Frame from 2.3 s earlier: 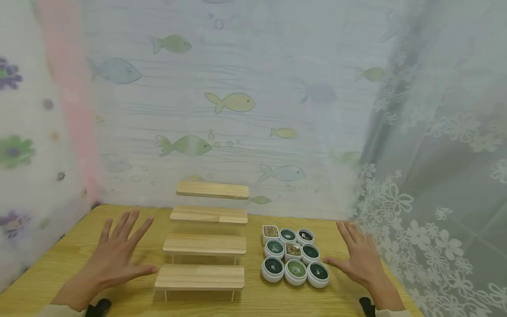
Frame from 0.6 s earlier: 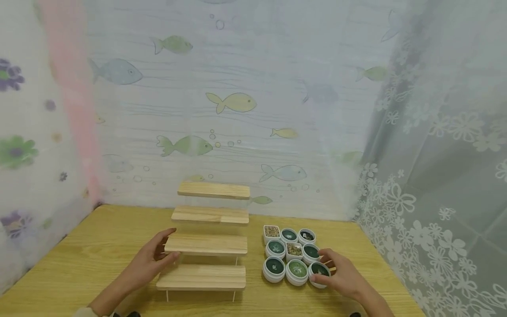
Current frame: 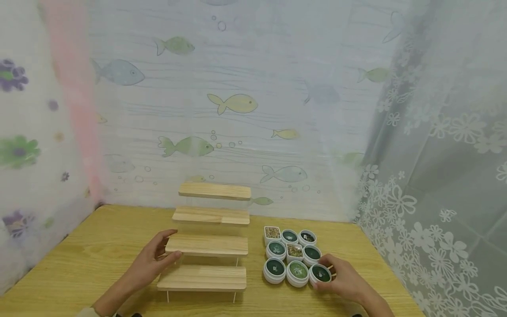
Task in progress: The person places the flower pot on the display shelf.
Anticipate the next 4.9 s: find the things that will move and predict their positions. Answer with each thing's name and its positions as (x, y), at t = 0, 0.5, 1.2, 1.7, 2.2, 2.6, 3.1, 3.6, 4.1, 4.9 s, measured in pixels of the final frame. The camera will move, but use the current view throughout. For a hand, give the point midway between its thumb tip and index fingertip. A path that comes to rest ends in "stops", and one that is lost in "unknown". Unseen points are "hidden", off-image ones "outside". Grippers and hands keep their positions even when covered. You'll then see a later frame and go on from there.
round white pot with dark green top: (320, 276) (320, 275) (319, 270) (304, 257) (275, 233) (257, 215) (238, 196) (221, 183) (206, 181) (199, 181)
right hand: (312, 273) (312, 274) (310, 267) (295, 253) (268, 230) (250, 215) (231, 197) (214, 182) (201, 179) (194, 178)

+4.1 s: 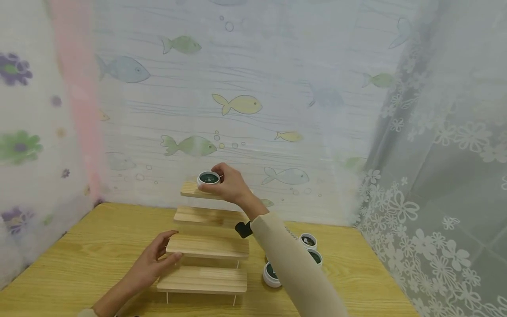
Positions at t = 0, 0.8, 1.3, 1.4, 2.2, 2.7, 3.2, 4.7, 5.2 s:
right hand: (204, 179) (197, 178) (214, 184) (218, 186) (243, 209) (262, 231) (284, 248) (297, 275) (295, 276)

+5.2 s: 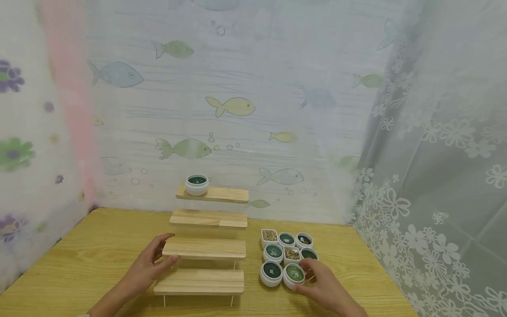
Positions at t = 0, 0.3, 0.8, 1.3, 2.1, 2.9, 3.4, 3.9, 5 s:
round white pot with light green top: (294, 276) (294, 275) (294, 275) (297, 272) (279, 242) (248, 205) (239, 191) (229, 187) (222, 186)
right hand: (291, 275) (290, 275) (289, 274) (293, 270) (274, 238) (244, 204) (235, 189) (225, 184) (218, 182)

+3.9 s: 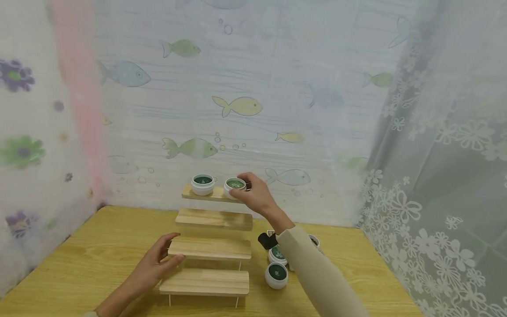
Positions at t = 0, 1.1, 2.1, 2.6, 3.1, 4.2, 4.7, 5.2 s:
right hand: (231, 184) (224, 182) (243, 189) (261, 210) (270, 235) (270, 259) (270, 265) (267, 272)

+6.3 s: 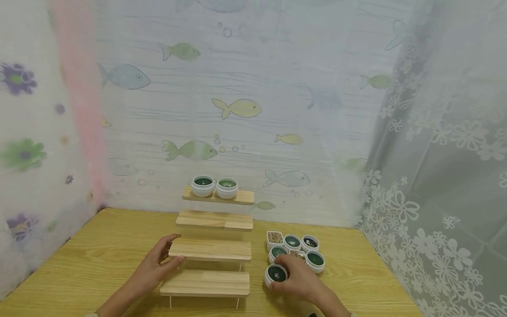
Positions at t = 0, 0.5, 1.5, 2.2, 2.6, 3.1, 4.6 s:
round white pot with dark green top: (276, 276) (278, 258) (267, 198) (257, 190) (252, 189) (248, 189) (248, 188)
right hand: (268, 275) (270, 254) (261, 195) (253, 186) (248, 185) (245, 184) (274, 213)

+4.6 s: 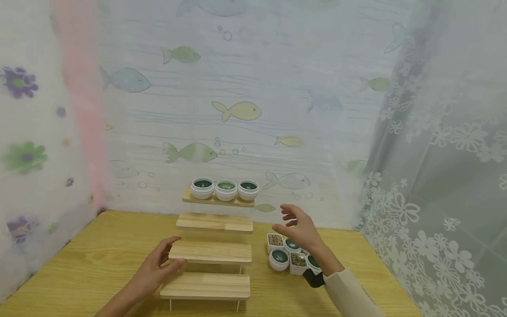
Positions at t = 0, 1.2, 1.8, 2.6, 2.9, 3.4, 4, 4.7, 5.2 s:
round white pot with dark green top: (313, 262) (313, 262) (313, 262) (315, 263) (315, 263) (315, 264) (318, 262) (316, 249) (301, 247)
right hand: (273, 215) (304, 243) (309, 247) (309, 256) (309, 260) (309, 261) (312, 259) (310, 245) (295, 243)

